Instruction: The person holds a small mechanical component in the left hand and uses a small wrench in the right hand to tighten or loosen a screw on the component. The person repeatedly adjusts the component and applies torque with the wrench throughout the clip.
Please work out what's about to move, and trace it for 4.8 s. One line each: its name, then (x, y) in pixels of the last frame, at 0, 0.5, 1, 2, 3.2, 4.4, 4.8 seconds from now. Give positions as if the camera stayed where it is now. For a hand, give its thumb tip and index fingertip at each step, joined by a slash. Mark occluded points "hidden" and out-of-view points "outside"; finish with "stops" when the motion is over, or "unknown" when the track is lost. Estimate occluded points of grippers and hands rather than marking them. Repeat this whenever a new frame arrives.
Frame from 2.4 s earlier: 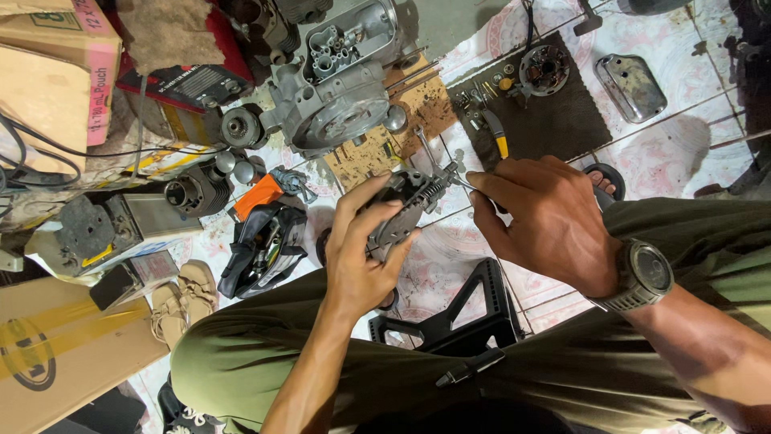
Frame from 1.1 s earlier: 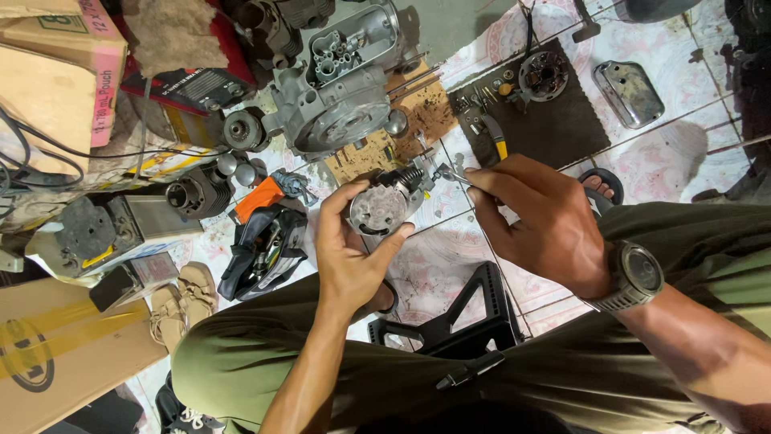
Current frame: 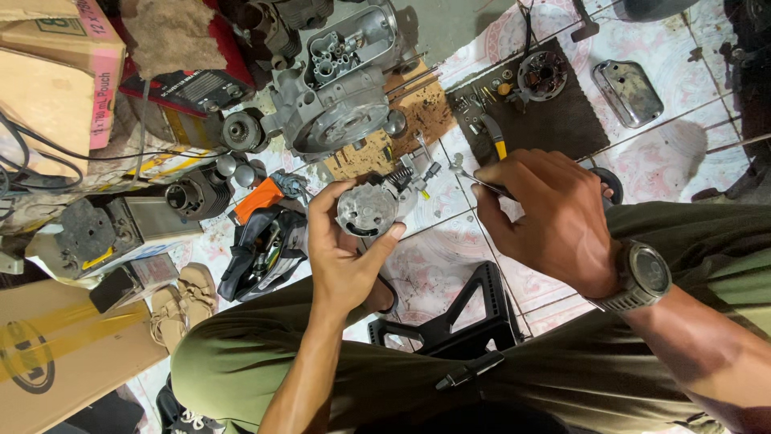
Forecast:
gray metal gear selector with round disc and spring: (378, 204) (396, 211) (405, 213) (397, 210) (395, 209) (395, 208) (378, 199)
left hand: (396, 226)/(349, 183) (413, 233)/(378, 197) (412, 241)/(384, 193) (412, 234)/(375, 195) (412, 234)/(371, 192) (405, 234)/(372, 188) (392, 219)/(347, 176)
right hand: (485, 184)/(482, 181) (473, 189)/(473, 185) (480, 191)/(470, 179) (480, 191)/(464, 178) (478, 190)/(463, 175) (472, 197)/(477, 182) (484, 182)/(467, 158)

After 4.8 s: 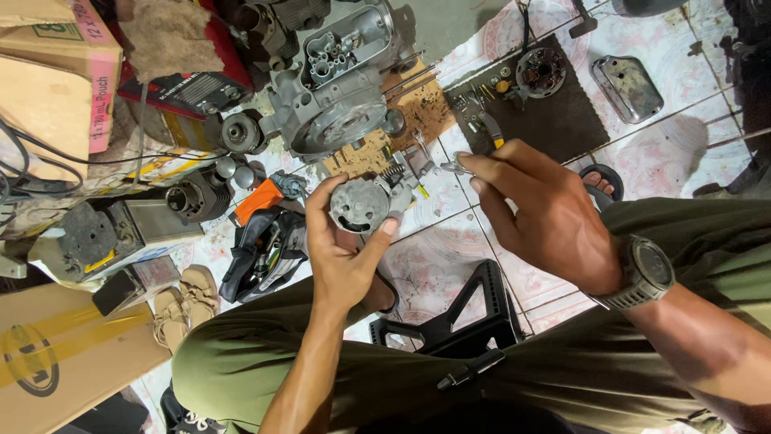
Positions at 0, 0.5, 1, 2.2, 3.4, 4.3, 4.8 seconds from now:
gray metal gear selector with round disc and spring: (373, 200) (386, 208) (393, 210) (380, 203) (380, 203) (395, 210) (397, 210)
left hand: (387, 220)/(342, 178) (403, 228)/(366, 191) (406, 231)/(388, 203) (396, 225)/(353, 183) (392, 228)/(356, 184) (410, 232)/(378, 193) (408, 237)/(377, 194)
right hand: (479, 182)/(461, 157) (480, 190)/(460, 174) (476, 191)/(459, 177) (473, 191)/(475, 180) (480, 184)/(478, 173) (475, 185)/(464, 176) (468, 193)/(473, 177)

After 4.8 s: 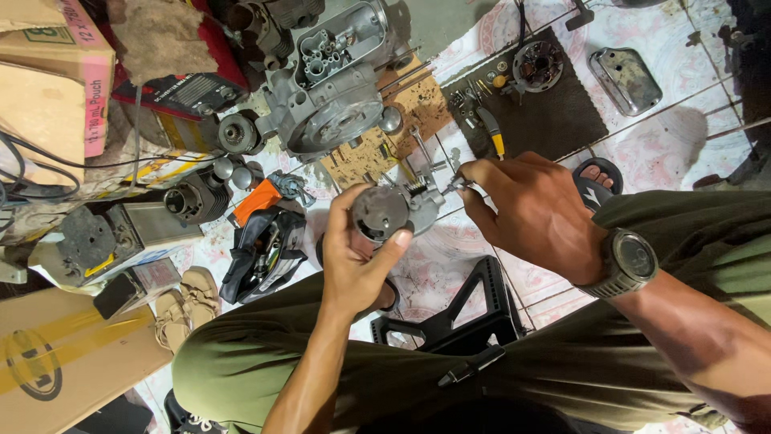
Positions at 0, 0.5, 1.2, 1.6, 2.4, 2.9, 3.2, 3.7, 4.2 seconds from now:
gray metal gear selector with round disc and spring: (394, 209) (378, 201) (390, 205) (385, 203) (379, 202) (394, 211) (388, 206) (394, 210) (381, 203)
left hand: (405, 235)/(373, 192) (394, 223)/(350, 182) (404, 228)/(367, 191) (402, 230)/(356, 185) (398, 227)/(351, 183) (411, 234)/(381, 197) (408, 234)/(361, 188) (405, 241)/(371, 189) (399, 227)/(352, 184)
right hand: (466, 190)/(470, 174) (487, 175)/(470, 156) (477, 184)/(460, 171) (473, 183)/(473, 177) (473, 181)/(475, 179) (469, 182)/(467, 177) (477, 179)/(471, 177) (478, 182)/(481, 176) (476, 176)/(464, 164)

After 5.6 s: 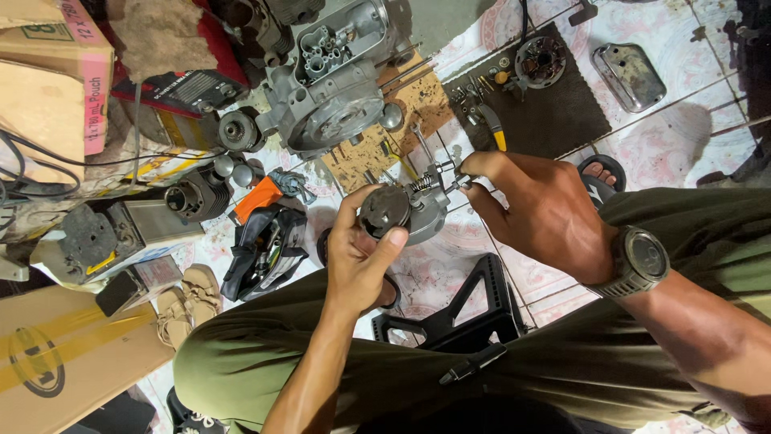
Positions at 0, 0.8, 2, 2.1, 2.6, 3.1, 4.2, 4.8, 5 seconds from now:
gray metal gear selector with round disc and spring: (402, 210) (404, 214) (374, 196) (373, 195) (377, 197) (362, 195) (419, 228) (413, 218) (404, 211)
small silver wrench: (479, 181) (476, 185) (473, 151) (471, 153) (462, 171) (446, 168) (465, 193) (467, 198) (464, 173)
left hand: (401, 231)/(382, 191) (384, 224)/(392, 193) (387, 217)/(341, 177) (388, 218)/(341, 178) (395, 222)/(342, 184) (374, 217)/(328, 182) (410, 254)/(406, 200) (402, 239)/(397, 194) (394, 234)/(387, 191)
right hand: (472, 184)/(471, 168) (465, 190)/(461, 176) (495, 162)/(534, 157) (492, 167)/(526, 163) (472, 190)/(498, 187) (465, 196)/(479, 191) (472, 191)/(455, 172) (475, 193)/(464, 178) (469, 183)/(472, 173)

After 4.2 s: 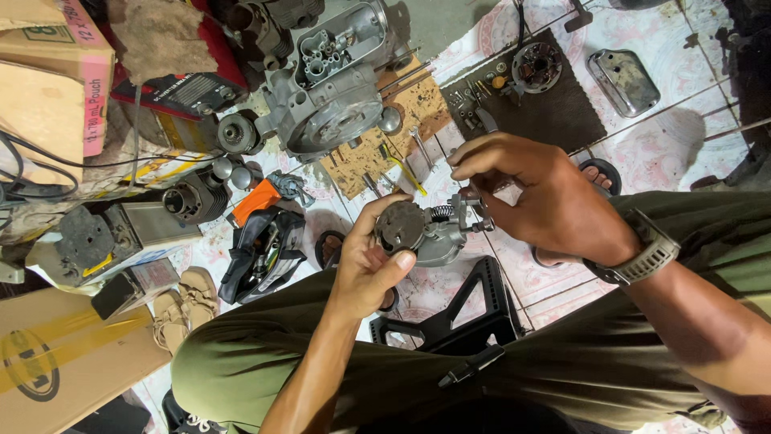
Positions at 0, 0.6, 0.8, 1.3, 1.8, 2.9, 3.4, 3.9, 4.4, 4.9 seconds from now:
gray metal gear selector with round disc and spring: (419, 230) (413, 220) (404, 213) (376, 201) (379, 202) (414, 226) (424, 228) (381, 198) (388, 210) (419, 225)
small silver wrench: (465, 195) (467, 201) (464, 176) (470, 177) (474, 179) (487, 181) (495, 175) (475, 169) (476, 175) (485, 164)
left hand: (410, 256)/(406, 202) (402, 241)/(397, 197) (394, 236)/(387, 194) (387, 223)/(349, 183) (392, 224)/(348, 183) (410, 250)/(396, 196) (427, 254)/(406, 201) (395, 220)/(353, 184) (392, 237)/(362, 189) (423, 252)/(398, 201)
right hand: (471, 194)/(455, 175) (475, 195)/(463, 181) (468, 186)/(471, 176) (476, 188)/(486, 185) (483, 186)/(496, 187) (477, 182)/(477, 167) (495, 164)/(471, 136) (477, 173)/(480, 167) (467, 184)/(463, 168) (488, 165)/(477, 135)

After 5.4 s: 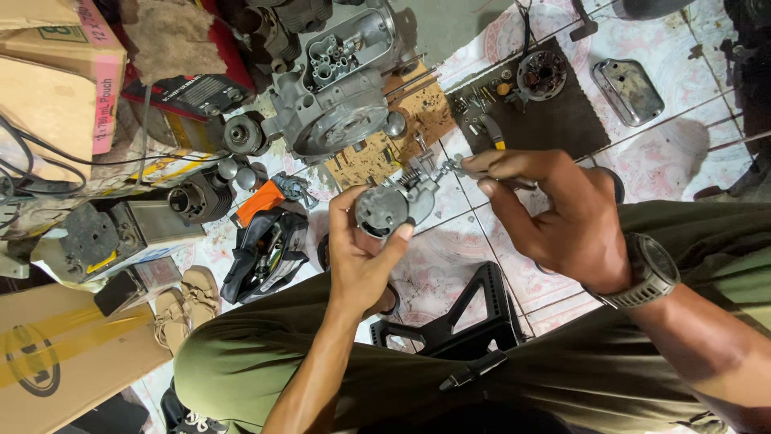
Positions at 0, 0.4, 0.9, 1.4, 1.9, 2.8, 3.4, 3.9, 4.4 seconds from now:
gray metal gear selector with round disc and spring: (395, 206) (390, 205) (422, 225) (424, 221) (399, 209) (425, 229) (422, 225) (401, 211) (392, 209)
small silver wrench: (489, 176) (474, 176) (482, 164) (490, 158) (497, 181) (484, 170) (480, 160) (497, 175) (489, 182)
left hand: (406, 230)/(368, 192) (394, 228)/(363, 189) (427, 252)/(402, 203) (432, 247)/(403, 201) (411, 231)/(374, 194) (431, 254)/(405, 206) (430, 249)/(403, 203) (414, 232)/(377, 194) (403, 237)/(367, 195)
right hand: (488, 183)/(502, 168) (480, 181)/(472, 157) (490, 177)/(479, 152) (485, 184)/(513, 144) (480, 181)/(486, 175) (499, 180)/(473, 159) (483, 182)/(477, 157) (489, 183)/(483, 164) (477, 186)/(471, 168)

